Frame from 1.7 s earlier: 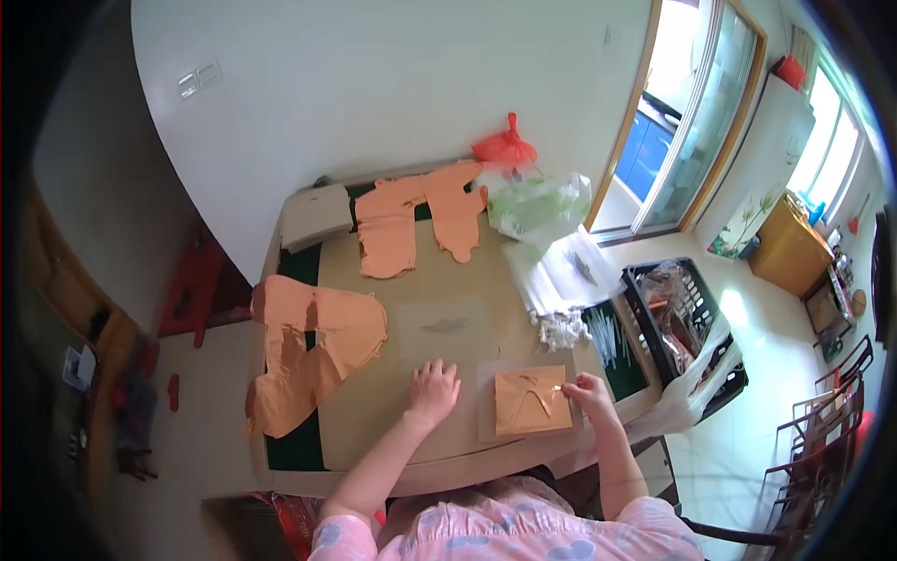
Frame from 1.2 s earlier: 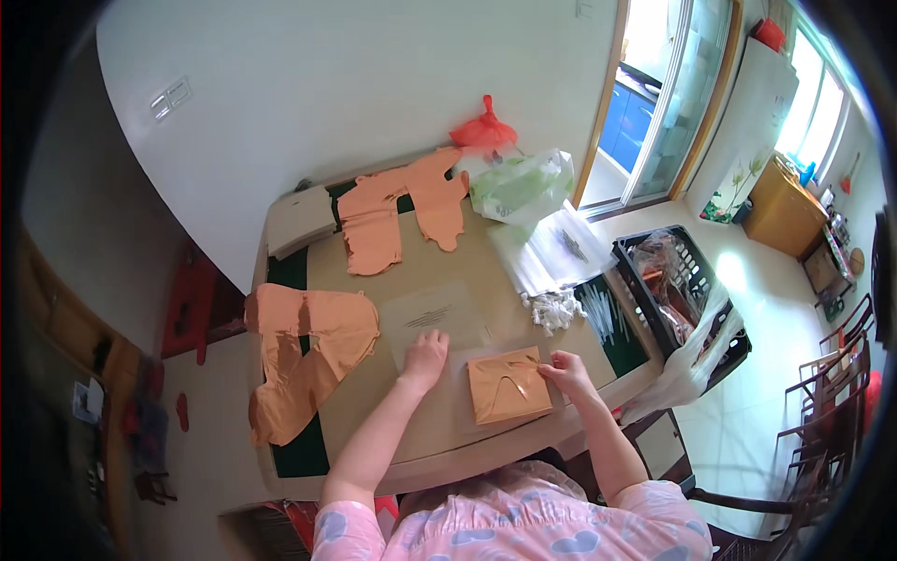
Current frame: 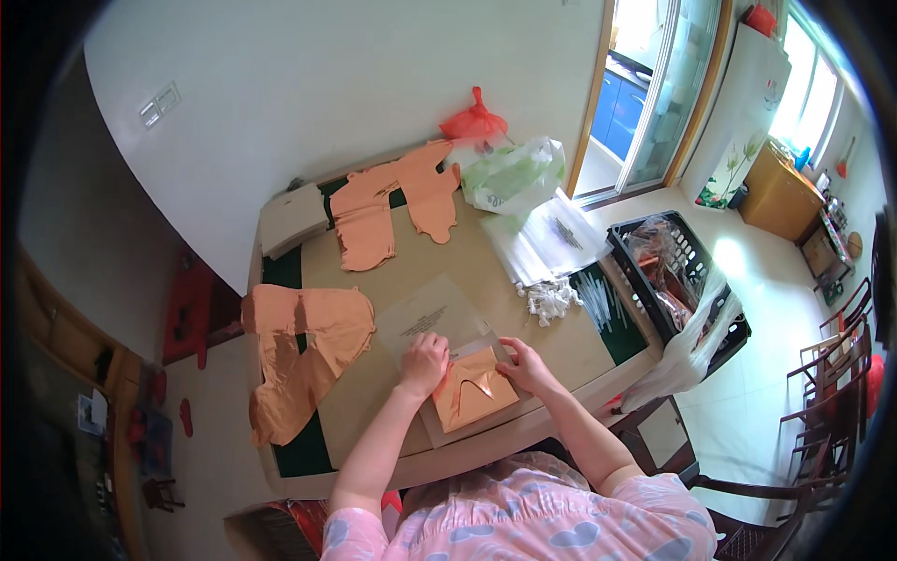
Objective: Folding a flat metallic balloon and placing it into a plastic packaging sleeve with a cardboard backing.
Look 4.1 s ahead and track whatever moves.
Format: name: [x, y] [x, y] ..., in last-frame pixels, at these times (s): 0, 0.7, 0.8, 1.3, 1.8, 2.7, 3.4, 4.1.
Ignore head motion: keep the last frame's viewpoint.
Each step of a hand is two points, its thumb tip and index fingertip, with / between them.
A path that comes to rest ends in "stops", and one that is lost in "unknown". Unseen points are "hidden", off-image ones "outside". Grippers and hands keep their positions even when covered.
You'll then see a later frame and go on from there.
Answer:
folded rose-gold foil balloon: [472, 390] [469, 375] [466, 375] [445, 355] [431, 348] [444, 342] [444, 359] [444, 359]
cardboard backing sheet: [469, 391] [468, 377] [465, 377] [442, 354] [428, 346] [443, 342] [442, 359] [442, 359]
clear plastic sleeve with printed text: [428, 324] [431, 319] [431, 319] [431, 319] [415, 314] [438, 332] [441, 358] [443, 360]
left hand: [446, 350]/[443, 349] [437, 373]/[436, 367] [436, 374]/[435, 367] [384, 355]/[385, 348] [433, 338]/[431, 326] [457, 368]/[460, 359] [456, 428]/[457, 417] [435, 426]/[437, 413]
right hand: [498, 367]/[500, 340] [501, 354]/[508, 326] [507, 380]/[506, 343] [482, 369]/[465, 357] [469, 369]/[454, 357] [471, 371]/[467, 366] [493, 400]/[484, 389] [594, 328]/[598, 325]

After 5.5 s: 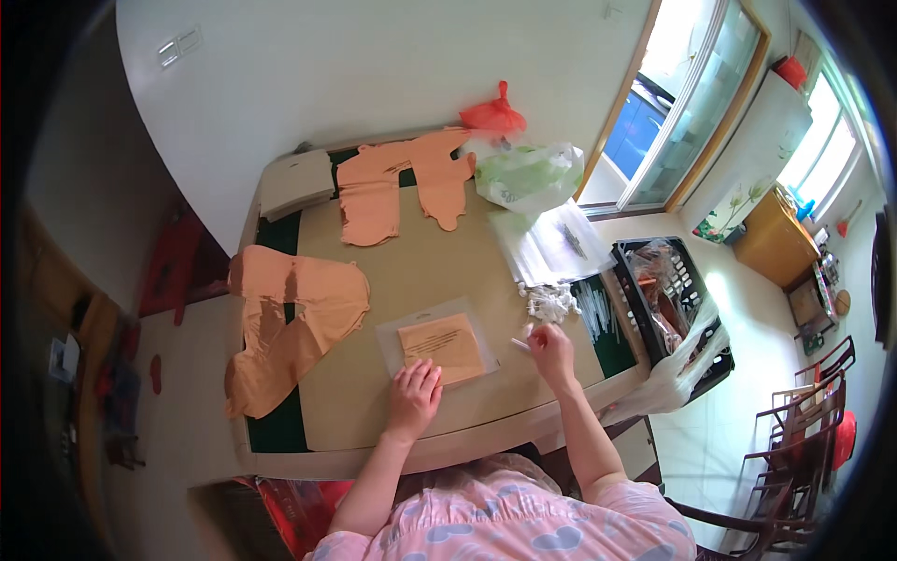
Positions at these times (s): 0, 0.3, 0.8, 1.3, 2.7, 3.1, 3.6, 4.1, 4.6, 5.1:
thin translucent straw: [521, 345] [527, 347] [527, 347] [531, 343] [498, 367] [489, 357] hidden hidden hidden hidden
small white ribbon bundle: [530, 331] [444, 391] hidden hidden hidden hidden hidden hidden hidden hidden
right hand: [528, 342]/[531, 343] [469, 399]/[468, 390] [443, 407]/[436, 386] [548, 355]/[549, 352] [510, 379]/[518, 380] [503, 373]/[500, 369] [501, 386]/[491, 371] [454, 414]/[441, 389] [460, 410]/[448, 392] [469, 377]/[468, 372]

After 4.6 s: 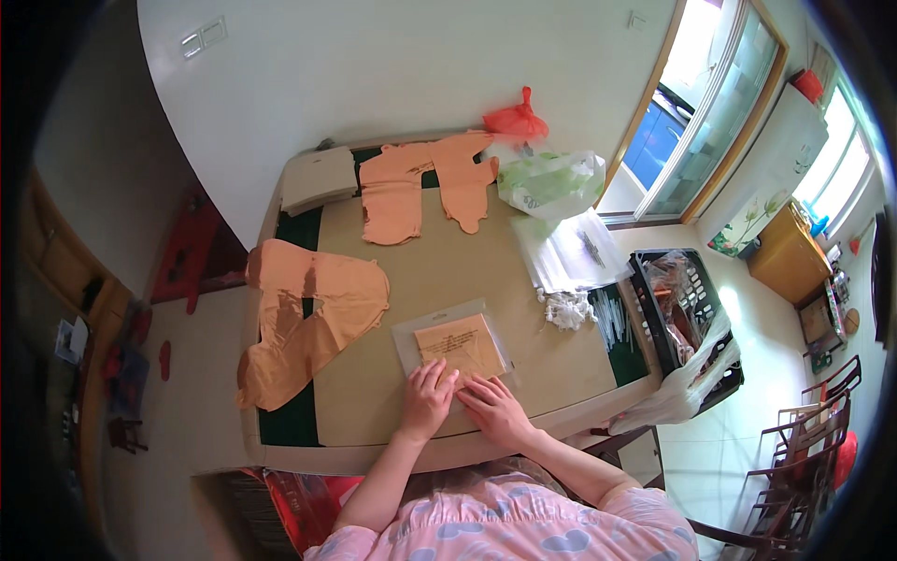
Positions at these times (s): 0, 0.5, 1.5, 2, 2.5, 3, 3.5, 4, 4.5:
cardboard backing sheet: [454, 351] [451, 350] [446, 349] [427, 360] [427, 360] [427, 360] [427, 360] [427, 360] [433, 365]
left hand: [452, 388]/[455, 373] [450, 388]/[450, 369] [407, 346]/[409, 324] [406, 348]/[408, 327] [452, 424]/[455, 410] [443, 417]/[440, 399] [449, 412]/[433, 389] [443, 410]/[430, 388] [439, 406]/[434, 394]
right hand: [474, 412]/[463, 393] [485, 380]/[484, 375] [442, 402]/[442, 385] [460, 425]/[449, 412] [464, 411]/[458, 387] [447, 330]/[441, 324] [439, 324]/[434, 327] [457, 398]/[433, 375] [468, 395]/[458, 383]

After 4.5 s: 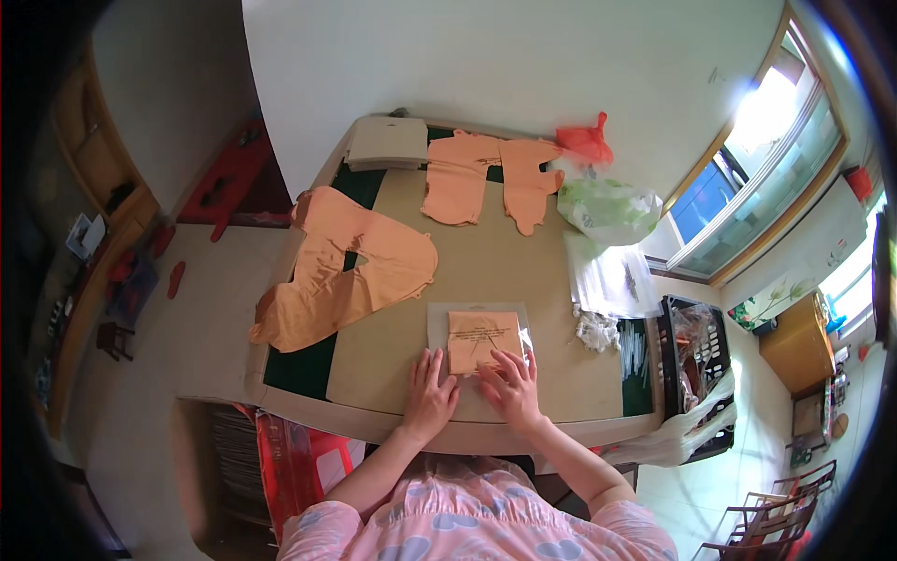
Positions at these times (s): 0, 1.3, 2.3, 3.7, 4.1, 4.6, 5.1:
folded rose-gold foil balloon: [485, 341] [482, 359] [479, 356] [487, 353] [489, 355] [492, 353] [494, 340]
left hand: [455, 391]/[453, 378] [450, 386]/[448, 366] [459, 381]/[451, 346] [455, 350]/[457, 328] [454, 354]/[455, 328] [453, 350]/[455, 327] [448, 380]/[452, 364]
right hand: [487, 386]/[482, 372] [485, 351]/[484, 343] [473, 361]/[473, 342] [469, 351]/[461, 331] [471, 352]/[465, 329] [532, 344]/[528, 329] [489, 414]/[486, 404]

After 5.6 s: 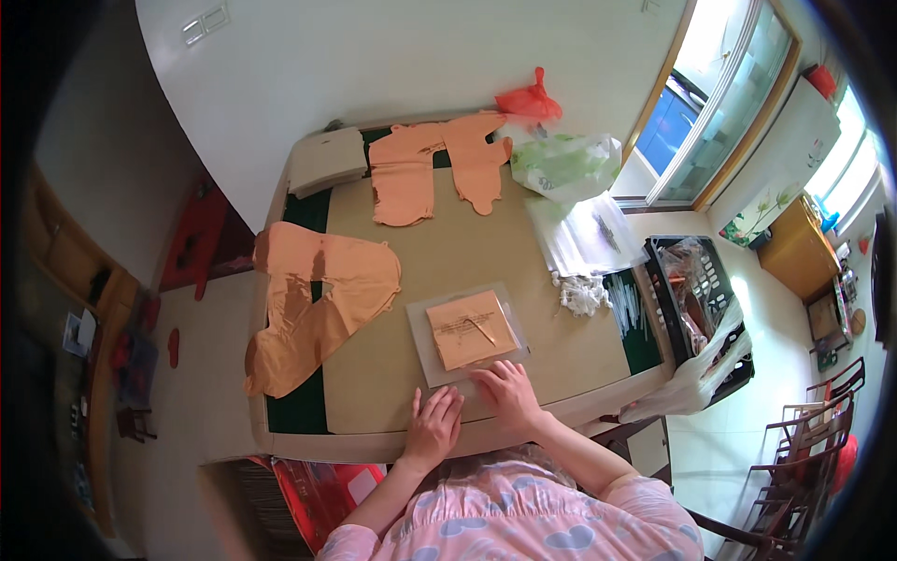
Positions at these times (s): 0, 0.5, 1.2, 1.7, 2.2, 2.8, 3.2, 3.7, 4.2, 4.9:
thin translucent straw: hidden hidden [619, 323] [622, 324] [518, 366] [581, 347] [620, 334] [602, 342] stops
left hand: [458, 417]/[461, 399] [459, 393]/[460, 367] [447, 373]/[454, 356] [450, 371]/[455, 356] [449, 361]/[452, 349] [451, 359]/[454, 347] [460, 373]/[460, 357] [463, 372]/[459, 358] [523, 379]/[518, 379] [519, 384]/[514, 383]
right hand: [482, 388]/[474, 371] [510, 389]/[505, 380] [620, 329]/[624, 331] [620, 334]/[626, 336] [536, 375]/[537, 372] [494, 367]/[497, 362] [619, 348]/[622, 343] [526, 358]/[532, 358] [522, 364]/[523, 368] [523, 367]/[525, 371]

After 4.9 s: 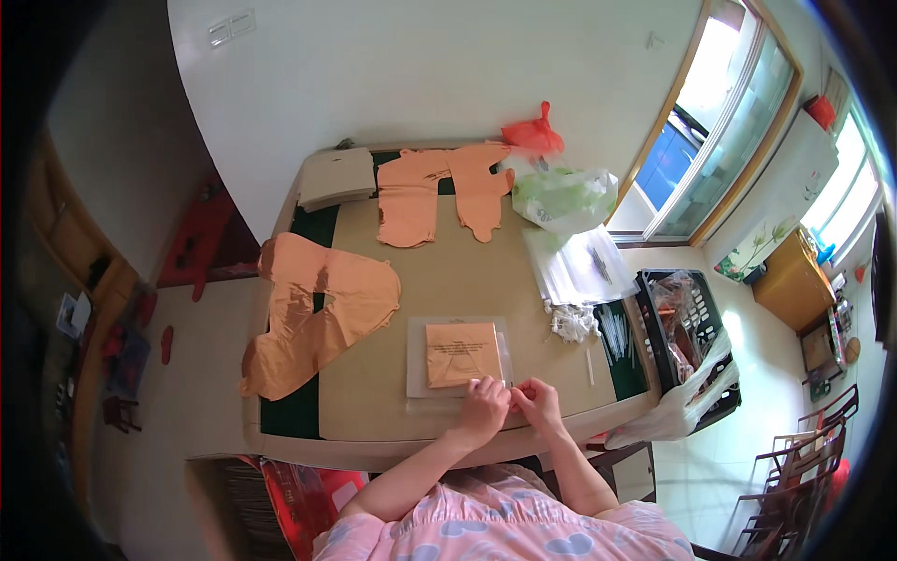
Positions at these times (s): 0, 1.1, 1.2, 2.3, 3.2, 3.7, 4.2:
left hand: [508, 404]/[503, 402] [269, 363]/[279, 356] [238, 362]/[245, 354] [194, 407]/[192, 406] [424, 408]/[418, 404] [415, 402]/[410, 395] [404, 397]/[413, 384]
right hand: [513, 388]/[515, 392] [527, 389]/[528, 393] [526, 389]/[527, 393] [518, 386]/[517, 384] [512, 387]/[516, 384] [519, 382]/[519, 369] [556, 388]/[549, 372]

